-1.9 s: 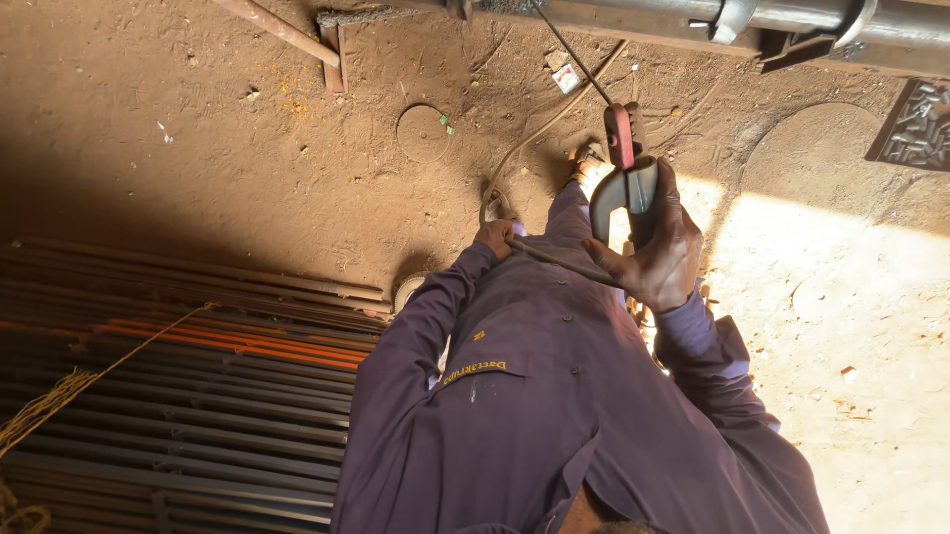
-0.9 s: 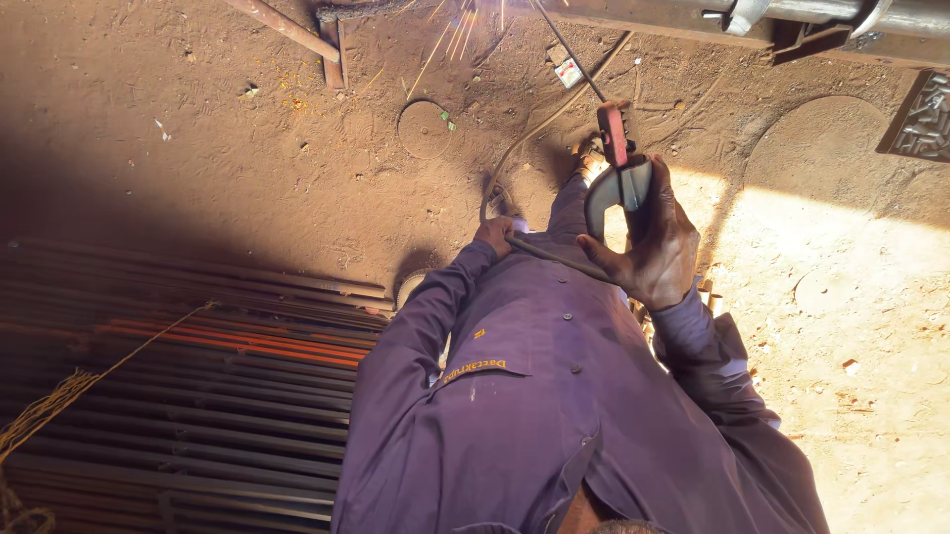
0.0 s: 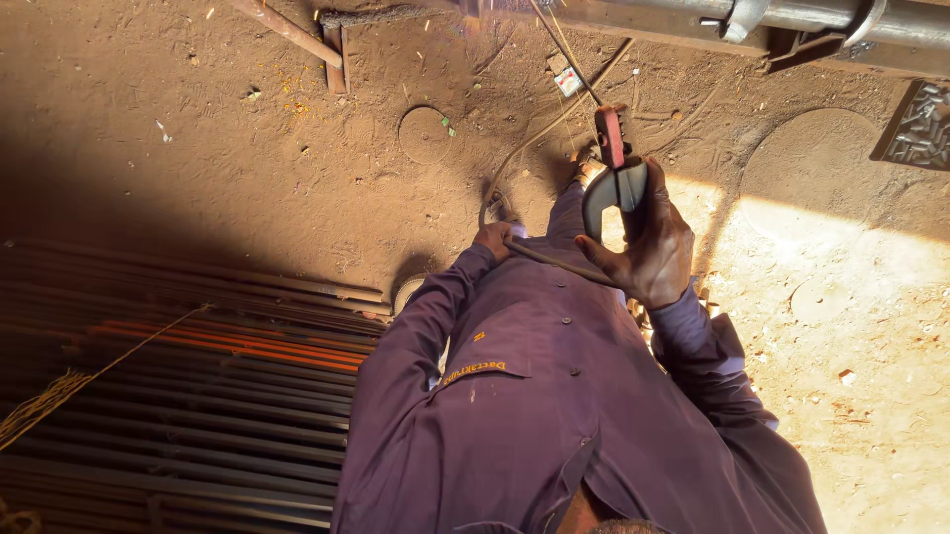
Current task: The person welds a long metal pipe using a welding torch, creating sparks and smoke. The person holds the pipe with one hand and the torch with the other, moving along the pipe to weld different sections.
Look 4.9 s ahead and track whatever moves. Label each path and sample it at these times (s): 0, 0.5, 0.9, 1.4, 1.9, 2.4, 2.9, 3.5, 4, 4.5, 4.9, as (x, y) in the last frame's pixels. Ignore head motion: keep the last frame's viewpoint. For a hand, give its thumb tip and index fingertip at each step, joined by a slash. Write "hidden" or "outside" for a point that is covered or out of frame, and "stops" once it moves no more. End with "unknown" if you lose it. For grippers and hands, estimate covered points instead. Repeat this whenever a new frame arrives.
welding electrode holder with red jaws and rod: (622, 184) (620, 183) (629, 174) (698, 190) (723, 175) (649, 270) (704, 317) (720, 387) (730, 373) (730, 361) (720, 372)
black welding cable: (528, 254) (527, 254) (525, 254) (560, 216) (588, 189) (593, 207) (629, 245) (668, 264) stops
left hand: (520, 245)/(510, 240) (526, 249)/(508, 241) (529, 246)/(516, 236) (433, 101)/(439, 100) outside outside (574, 99)/(574, 85) (848, 106)/(869, 96) (925, 106)/(937, 96) (922, 95)/(913, 91) (860, 90)/(888, 72)
right hand: (579, 238)/(657, 154) (577, 235)/(657, 152) (592, 228)/(660, 159) (665, 225)/(698, 170) (684, 207)/(718, 165) (614, 273)/(667, 262) (680, 315)/(709, 306) (723, 389)/(713, 379) (734, 373)/(728, 368) (732, 358)/(728, 351) (720, 372)/(711, 365)

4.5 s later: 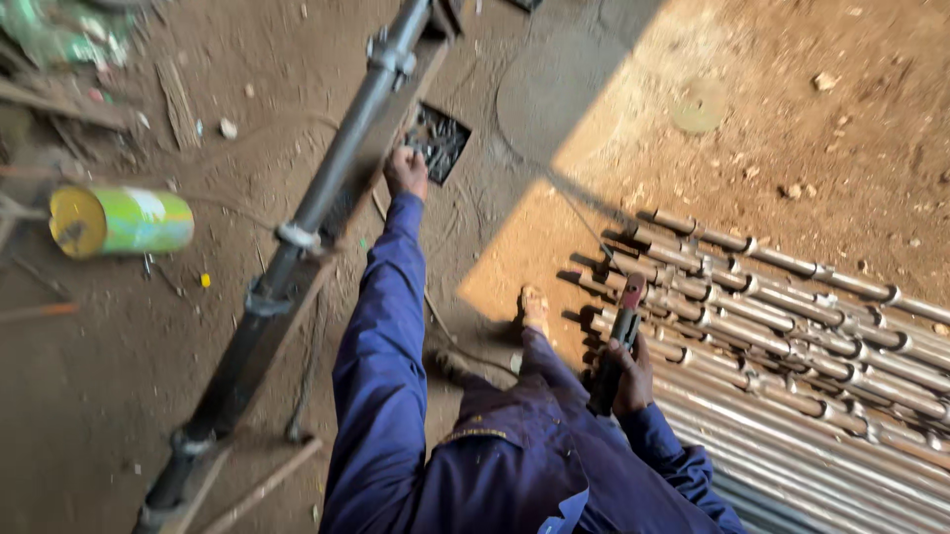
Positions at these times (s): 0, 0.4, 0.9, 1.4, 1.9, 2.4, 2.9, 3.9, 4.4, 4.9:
welding electrode holder with red jaws and rod: (620, 338) (631, 352) (641, 333) (632, 313) (533, 307) (391, 443) outside (377, 503) (385, 476) (413, 404)
black welding cable: (482, 360) (489, 354) (486, 350) (476, 358) (436, 391) (329, 505) outside (312, 523) (321, 504) (359, 453)
gray metal pipe collar: (154, 515) (154, 515) (154, 515) (154, 515) (154, 515) (154, 515) (173, 478) (166, 484) (162, 487) (171, 485)
left hand: (420, 140)/(414, 146) (425, 153)/(417, 135) (433, 125)/(427, 114) (452, 176)/(452, 181) (418, 393)/(418, 392) (205, 522)/(206, 526) (175, 455)/(167, 458) stops
right hand: (610, 342)/(616, 329) (622, 360)/(627, 350) (637, 334)/(638, 330) (623, 317)/(628, 306) (526, 333)/(532, 289) (386, 475)/(399, 412) outside/(374, 504) (362, 533)/(380, 481) (372, 509)/(389, 453) (409, 448)/(421, 380)

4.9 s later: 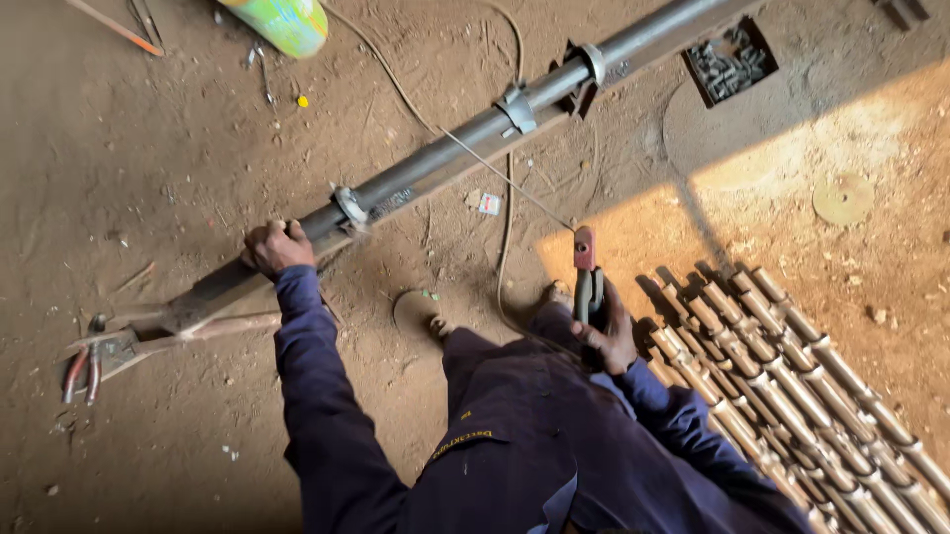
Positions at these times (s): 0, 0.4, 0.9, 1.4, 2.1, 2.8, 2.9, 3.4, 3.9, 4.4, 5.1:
welding electrode holder with red jaws and rod: (588, 289) (594, 284) (544, 292) (473, 309) (442, 305) (450, 296) (449, 295) (451, 297) (447, 293) stops
black welding cable: (502, 309) (499, 310) (446, 329) (410, 360) (395, 362) (398, 359) (398, 359) (395, 365) stops
gray metal pipe collar: (273, 246) (279, 243) (294, 253) stops
left hand: (294, 218)/(285, 222) (294, 218)/(280, 217) (389, 279)/(378, 266) (485, 346)/(487, 318) (475, 333)/(474, 313) (476, 328)/(473, 310) (475, 329)/(471, 308) (472, 330)/(472, 314) (472, 326)/(470, 309) (469, 322)/(465, 303) (463, 325)/(458, 306)
right hand: (572, 325)/(597, 274) (572, 326)/(604, 264) (525, 348)/(551, 260) (485, 356)/(460, 277) (461, 342)/(424, 277) (466, 338)/(433, 265) (467, 337)/(434, 267) (462, 337)/(439, 265) (459, 334)/(433, 263) (457, 338)/(429, 260) (454, 341)/(426, 262)

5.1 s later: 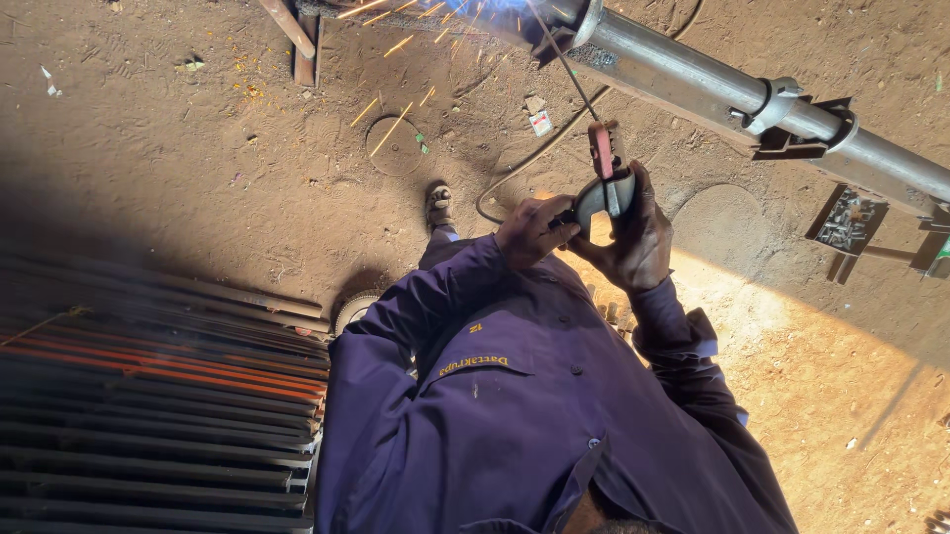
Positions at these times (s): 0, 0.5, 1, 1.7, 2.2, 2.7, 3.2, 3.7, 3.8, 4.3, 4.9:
welding electrode holder with red jaws and rod: (609, 191) (600, 195) (595, 193) (590, 188) (587, 185) (583, 184) (580, 182) (580, 180) (579, 182) (602, 227) (620, 281)
black welding cable: (479, 206) (475, 207) (473, 208) (470, 205) (469, 204) (465, 203) (462, 200) (460, 191) (461, 190) (471, 201) (526, 212)
left hand: (576, 229)/(581, 209) (570, 232)/(574, 210) (565, 230)/(569, 209) (561, 225)/(563, 206) (559, 224)/(561, 203) (556, 222)/(558, 202) (553, 220)/(555, 206) (549, 218)/(555, 205) (550, 219)/(554, 208) (435, 58)/(436, 44) outside
right hand: (562, 236)/(640, 159) (557, 241)/(633, 163) (554, 237)/(627, 159) (548, 235)/(619, 156) (546, 231)/(615, 153) (544, 231)/(612, 152) (540, 228)/(609, 149) (540, 221)/(612, 150) (540, 224)/(612, 153) (554, 255)/(627, 202) (566, 293)/(650, 274)

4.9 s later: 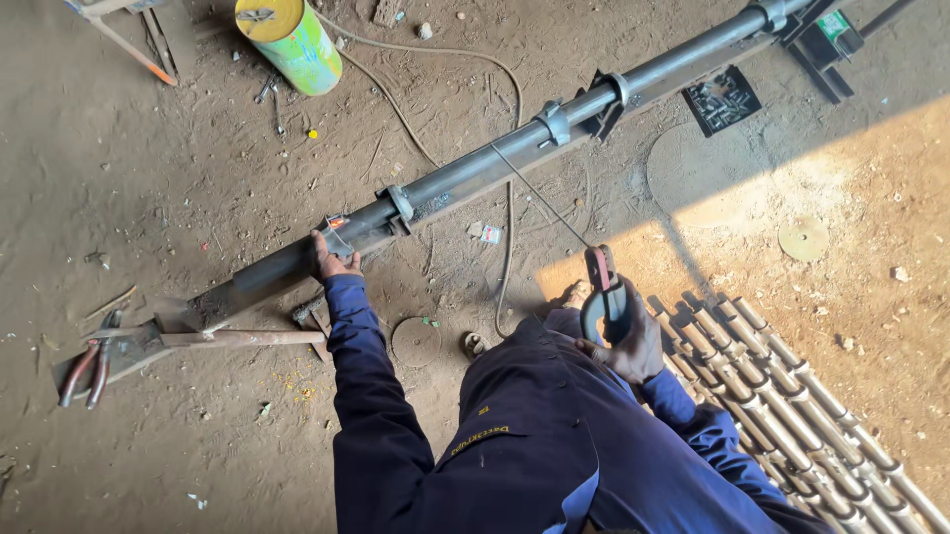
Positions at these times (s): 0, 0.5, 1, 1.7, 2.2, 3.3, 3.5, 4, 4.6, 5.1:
welding electrode holder with red jaws and rod: (606, 301) (613, 297) (693, 240) outside outside outside outside outside outside outside
black welding cable: (499, 319) (530, 313) (584, 292) (681, 219) (695, 192) (866, 154) (882, 148) (944, 100) outside outside
left hand: (303, 220)/(317, 228) (389, 266)/(398, 271) (620, 332)/(622, 319) (621, 230)/(614, 225) (659, 207)/(644, 211) (797, 167)/(793, 165) (821, 157)/(814, 152) (883, 116)/(872, 111) outside/(943, 77) outside
right hand: (577, 345)/(622, 276) (590, 339)/(624, 271) (672, 268)/(690, 231) outside outside outside outside outside outside outside

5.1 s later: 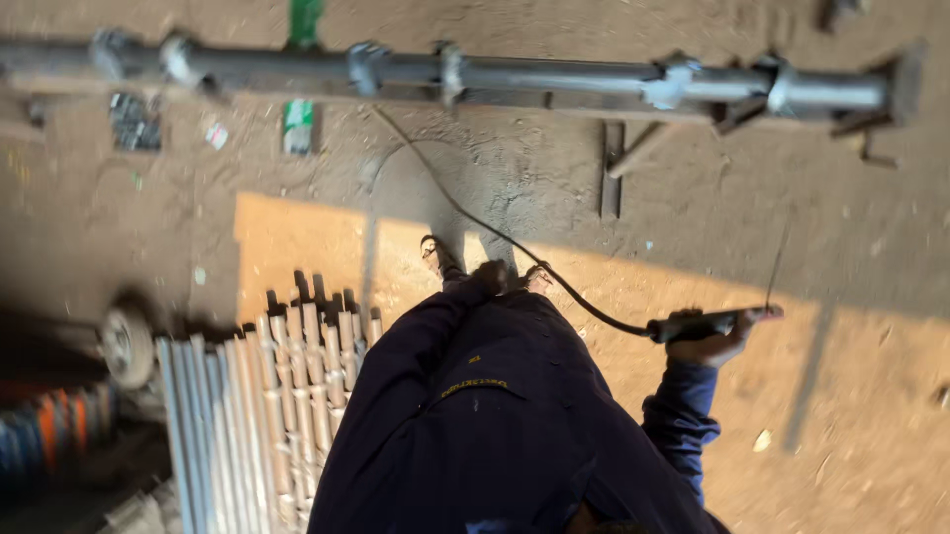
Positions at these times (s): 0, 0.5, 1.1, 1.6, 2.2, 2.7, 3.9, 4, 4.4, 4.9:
welding electrode holder with red jaws and rod: (712, 323) (609, 269) (519, 257) (512, 267) (510, 205) (495, 203) (439, 255) (444, 258) (462, 238) (504, 232)
black welding cable: (534, 260) (464, 264) (421, 241) (405, 178) (415, 163) (408, 151) (407, 192) (413, 192) (405, 174) (452, 194)
left hand: (524, 278)/(517, 260) (494, 290)/(489, 266) (344, 282)/(333, 272) (336, 211)/(331, 201) (295, 130)/(299, 132) (301, 130)/(317, 141) (320, 144)/(321, 151) (321, 144)/(322, 151) (314, 136)/(321, 148) (314, 137)/(321, 144)
right hand: (747, 306)/(709, 300) (590, 242)/(598, 260) (476, 248)/(520, 239) (472, 265)/(517, 256) (470, 215)/(519, 202) (449, 207)/(505, 201) (398, 242)/(456, 262) (402, 243)/(461, 263) (422, 228)/(487, 233) (468, 231)/(529, 228)

